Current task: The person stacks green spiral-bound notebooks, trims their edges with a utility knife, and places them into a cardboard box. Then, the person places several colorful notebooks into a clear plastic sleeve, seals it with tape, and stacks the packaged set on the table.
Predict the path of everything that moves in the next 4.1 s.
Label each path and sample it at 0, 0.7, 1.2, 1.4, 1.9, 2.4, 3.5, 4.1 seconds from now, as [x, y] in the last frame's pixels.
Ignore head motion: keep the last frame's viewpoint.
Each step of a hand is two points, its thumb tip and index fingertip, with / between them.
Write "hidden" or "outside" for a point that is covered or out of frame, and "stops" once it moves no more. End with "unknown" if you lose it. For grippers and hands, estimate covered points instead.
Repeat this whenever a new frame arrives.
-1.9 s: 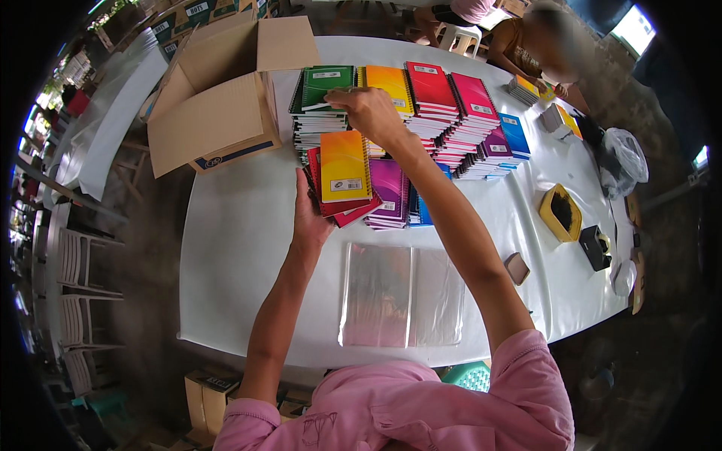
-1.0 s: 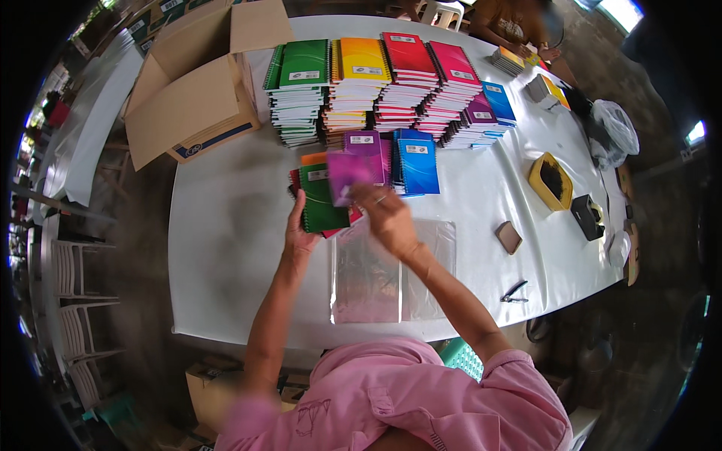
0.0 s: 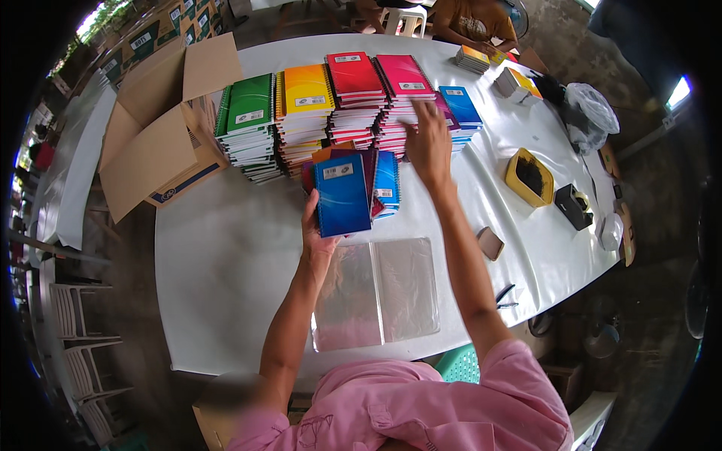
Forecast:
bundle of colorful spiral notebooks: [341, 193] [351, 180] [357, 185] [362, 195] [369, 203] [364, 241] [350, 306] [384, 300]
pink spiral notebook: [404, 76] [353, 180] [362, 198] hidden hidden hidden hidden hidden
red spiral notebook: [354, 73] [354, 73] [367, 154] [362, 198] [370, 205] [359, 242] [351, 311] hidden
blue spiral notebook: [459, 105] [459, 105] [459, 105] [459, 105] [484, 87] [399, 242] [418, 340] [391, 317]
left hand: [315, 191]/[334, 179] [323, 176]/[338, 163] [314, 180]/[342, 164] [315, 190]/[347, 174] [326, 199]/[356, 184] [338, 231]/[366, 219] [319, 301]/[347, 288] [380, 321]/[356, 261]
right hand: [400, 127]/[410, 105] [366, 134]/[359, 125] [384, 184]/[377, 173] [430, 141]/[431, 134] [493, 91]/[499, 89] [392, 202]/[383, 188] [404, 318]/[405, 299] [387, 322]/[400, 282]

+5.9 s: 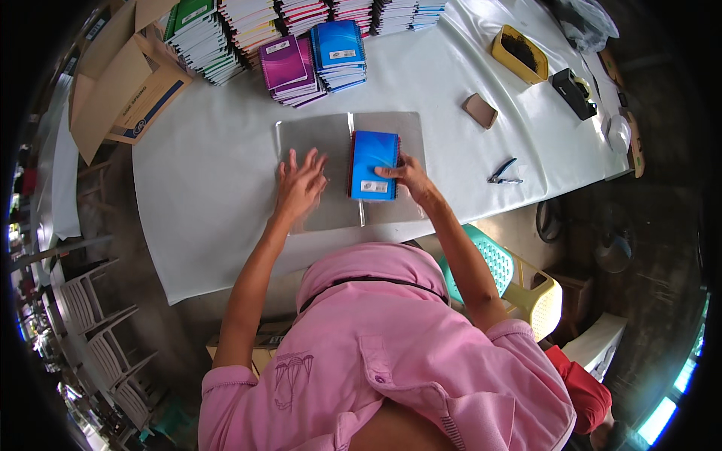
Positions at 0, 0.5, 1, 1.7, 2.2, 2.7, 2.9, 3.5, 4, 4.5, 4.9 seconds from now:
bundle of colorful spiral notebooks: [373, 166] [353, 160] stops
blue spiral notebook: [375, 166] [353, 160] stops
left hand: [327, 180]/[324, 154] [330, 186]/[323, 162] [340, 175]/[335, 164] [338, 174]/[333, 164] [349, 176]/[335, 160] [351, 167]/[329, 149] [355, 168]/[329, 151] [349, 170]/[326, 154] [348, 173]/[325, 157] [350, 172]/[325, 154] [357, 169]/[325, 150]
right hand: [378, 169]/[379, 156] [360, 162]/[369, 152] [376, 159]/[377, 147] [421, 172]/[436, 166] [427, 172]/[431, 170] [350, 197]/[352, 186] [358, 203]/[358, 193] [415, 164]/[416, 163] [427, 174]/[435, 165] [382, 181]/[381, 177] [369, 186]/[367, 177]

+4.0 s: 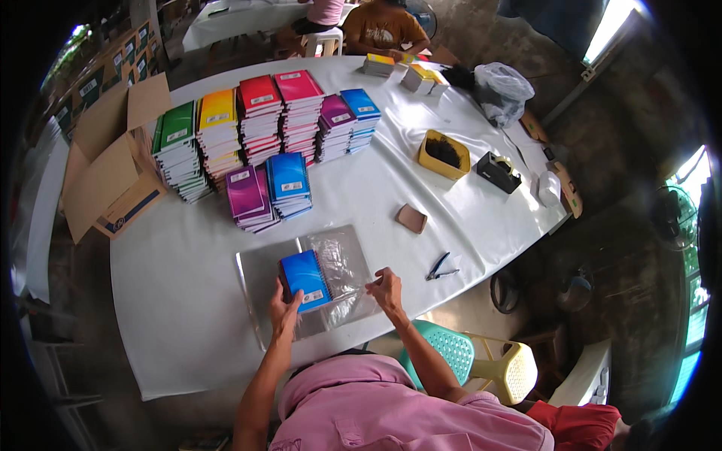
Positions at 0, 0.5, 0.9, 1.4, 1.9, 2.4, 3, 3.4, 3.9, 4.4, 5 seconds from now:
clear plastic sleeve: [308, 284] [294, 290] [293, 290] [307, 284] [306, 285] [304, 288] [294, 288] [292, 288] [287, 289] [296, 285] [301, 288]
left hand: [300, 291]/[280, 277] [303, 290]/[280, 275] [308, 287]/[280, 272] [307, 288]/[281, 272] [306, 289]/[280, 271] [304, 291]/[281, 274] [301, 294]/[283, 278] [278, 322]/[256, 307] [266, 322]/[259, 301] [300, 324]/[289, 296] [279, 295]/[282, 258]
right hand: [369, 284]/[376, 275] [330, 296]/[328, 292] [320, 301]/[316, 294] [382, 276]/[380, 271] [312, 242]/[298, 232] [411, 291]/[394, 281] [311, 297]/[304, 291] [309, 295]/[298, 287] [307, 295]/[295, 289] [289, 297]/[301, 297] [303, 295]/[305, 290]

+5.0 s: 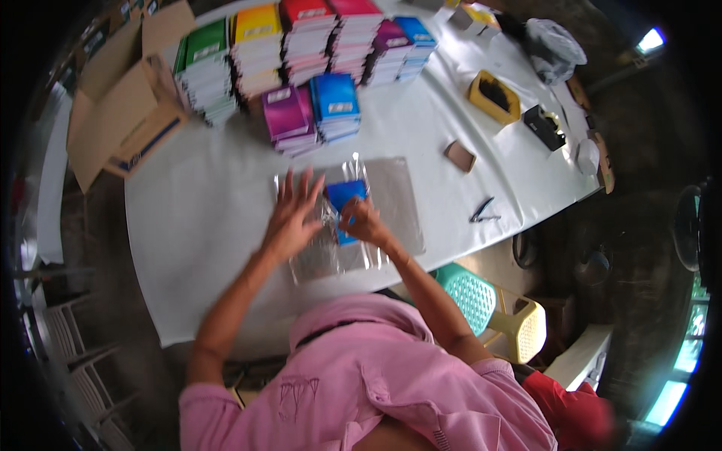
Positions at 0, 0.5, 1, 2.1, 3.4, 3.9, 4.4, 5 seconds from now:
bundle of colorful spiral notebooks: [349, 210] [349, 212] [350, 215] [351, 212] [351, 212] [340, 219] [339, 221] [341, 213]
blue spiral notebook: [349, 210] [349, 212] [350, 215] [351, 212] [351, 212] [340, 219] [339, 221] [341, 213]
clear plastic sleeve: [340, 218] [336, 220] [338, 221] [340, 218] [358, 215] [352, 214] stops
black tape dispenser: [544, 127] [544, 127] [544, 127] [544, 127] [544, 127] [535, 125] [539, 129] [526, 151]
left hand: [318, 226]/[327, 185] [317, 215]/[345, 172] [331, 205]/[361, 182] [342, 205]/[360, 195] [333, 206]/[368, 158] [326, 217]/[349, 166] [327, 219]/[346, 170] [329, 209]/[359, 156]
right hand: [341, 225]/[343, 220] [347, 227]/[350, 226] [348, 231]/[350, 228] [376, 227]/[354, 218] [536, 158]/[554, 154] [544, 142]/[553, 134] [540, 148]/[551, 147] [526, 167]/[521, 171]

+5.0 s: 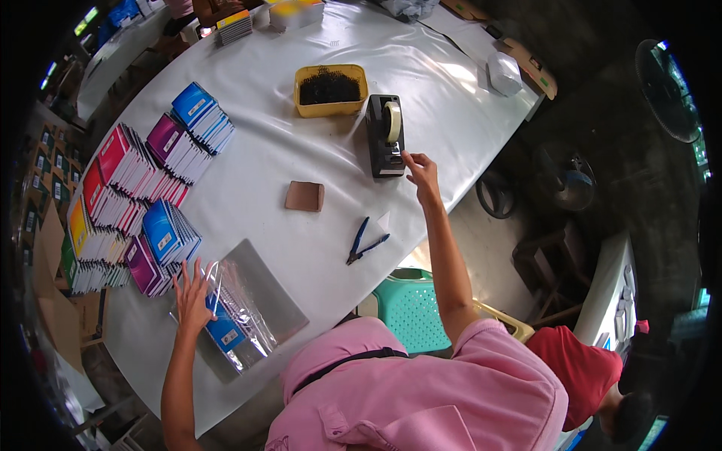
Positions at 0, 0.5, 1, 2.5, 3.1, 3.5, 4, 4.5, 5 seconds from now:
bundle of colorful spiral notebooks: [222, 322] [225, 320] [227, 317] [233, 313] stops
blue spiral notebook: [222, 322] [225, 320] [227, 317] [233, 313] stops
black tape dispenser: [386, 135] [380, 139] [367, 147] stops
right hand: [397, 154]/[402, 157] [406, 156]/[403, 153] [333, 218]/[342, 211] [234, 314]/[242, 300] [237, 311]/[242, 300] [235, 312]/[232, 290] [270, 282]/[266, 269] [281, 268]/[271, 253] [230, 310]/[238, 292]

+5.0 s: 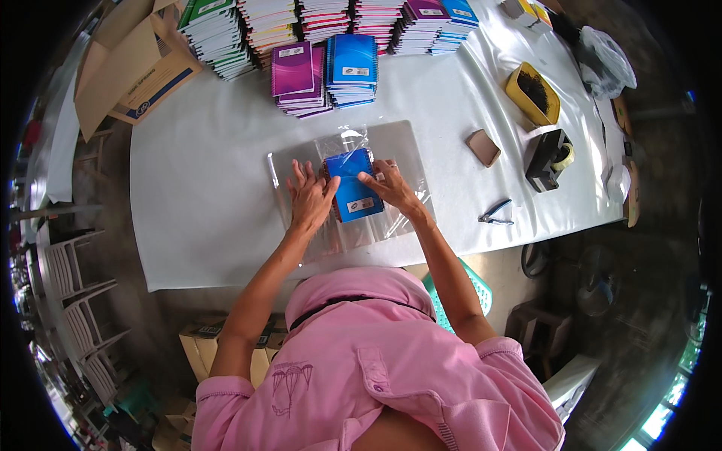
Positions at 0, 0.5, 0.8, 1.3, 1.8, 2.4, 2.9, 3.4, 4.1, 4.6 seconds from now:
bundle of colorful spiral notebooks: [353, 185] [343, 176] [345, 179] [340, 159] [341, 162] [341, 161] [343, 159] [344, 168] stops
blue spiral notebook: [353, 185] [345, 195] [346, 199] [341, 178] [339, 182] [337, 183] hidden hidden hidden hidden
clear plastic sleeve: [353, 188] [344, 183] [345, 182] [342, 162] [341, 165] [340, 164] [343, 163] [343, 172] [348, 172] [350, 173]
left hand: [334, 181]/[320, 169] [335, 192]/[307, 144] [311, 185]/[334, 142] [333, 181]/[315, 137] [317, 186]/[324, 160] [331, 173]/[337, 156] [333, 161]/[341, 137] [323, 173]/[341, 148] [304, 182]/[339, 152] [304, 180]/[340, 150]
right hand: [359, 180]/[372, 171] [368, 203]/[369, 149] [393, 186]/[379, 147] [348, 188]/[355, 145] [355, 190]/[361, 158] [347, 176]/[352, 161] [351, 156]/[359, 141] [353, 161]/[346, 154] [547, 170]/[546, 174] [541, 199]/[543, 205]

